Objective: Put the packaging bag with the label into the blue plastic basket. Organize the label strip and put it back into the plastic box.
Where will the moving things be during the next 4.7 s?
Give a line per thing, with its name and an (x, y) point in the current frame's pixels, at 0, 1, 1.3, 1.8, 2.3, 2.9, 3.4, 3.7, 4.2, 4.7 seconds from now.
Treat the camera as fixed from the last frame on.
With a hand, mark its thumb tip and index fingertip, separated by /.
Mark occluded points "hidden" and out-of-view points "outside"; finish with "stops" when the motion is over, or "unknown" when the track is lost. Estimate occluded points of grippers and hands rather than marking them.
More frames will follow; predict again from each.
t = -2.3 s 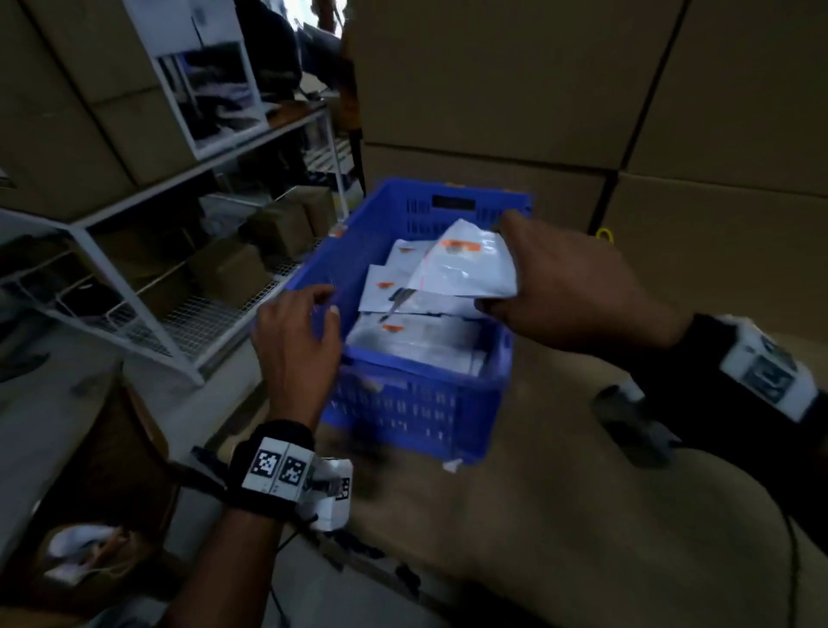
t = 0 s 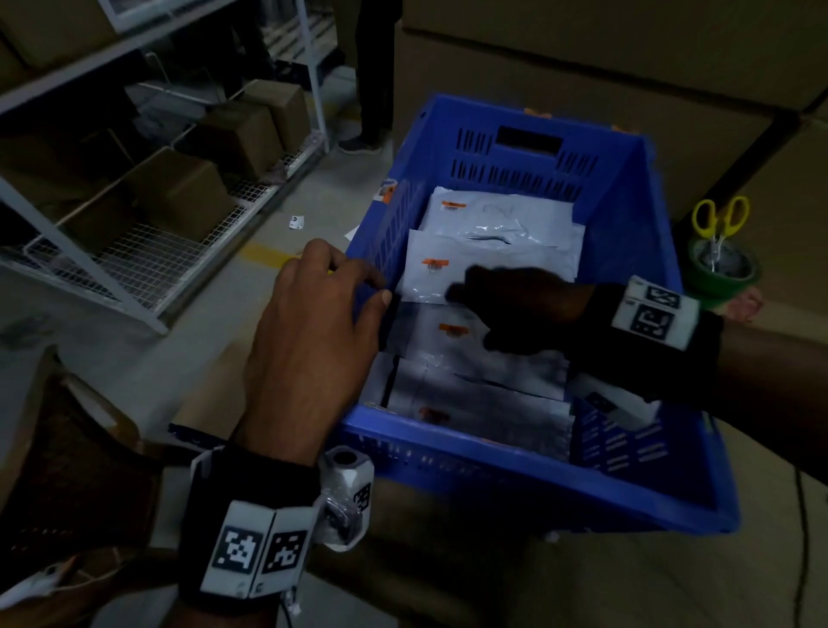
white packaging bag with orange label: (484, 269) (501, 282) stops
left hand: (386, 287)/(381, 278) (379, 291)/(376, 287) (372, 287)/(371, 286) (717, 484)/(709, 438) outside outside outside outside outside outside
right hand: (486, 323)/(454, 279) (518, 248)/(513, 200) (619, 381)/(596, 350) outside outside outside outside outside outside outside

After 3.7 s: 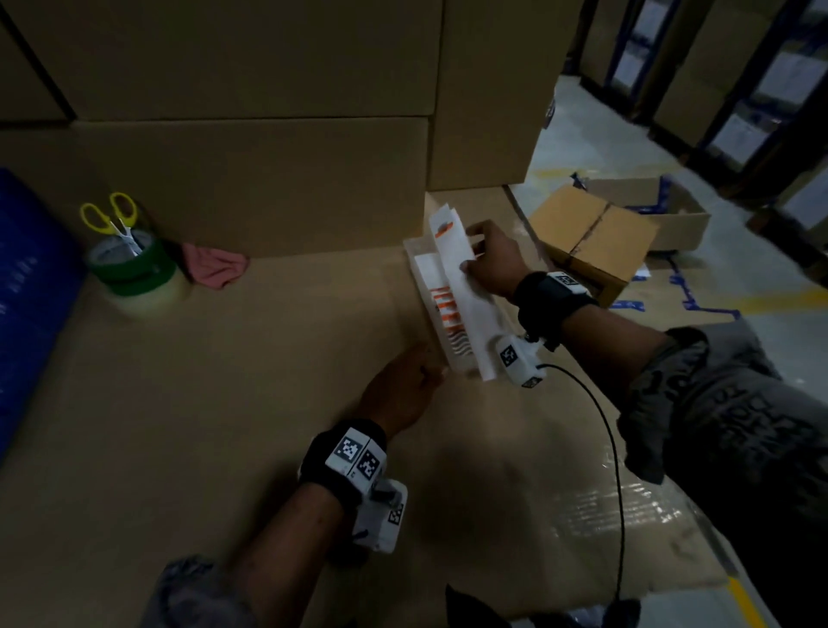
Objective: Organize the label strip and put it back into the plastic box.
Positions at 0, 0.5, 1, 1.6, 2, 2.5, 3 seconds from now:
white label strip: (467, 290) (448, 285) (447, 289) (449, 289) (400, 285) (356, 282) (350, 279)
clear plastic box: (448, 306) (462, 307) (465, 309) (452, 308) (406, 307) (363, 298) (358, 299)
left hand: (444, 368)/(438, 351) (465, 352)/(459, 345) (465, 353)/(463, 345) (443, 362)/(445, 344) (337, 411)/(334, 396) (270, 467)/(269, 431) (255, 523)/(250, 461)
right hand: (465, 265)/(476, 237) (473, 288)/(465, 256) (483, 287)/(474, 278) (492, 313)/(489, 297) (449, 324)/(445, 303) (404, 311)/(402, 293) (404, 321)/(413, 300)

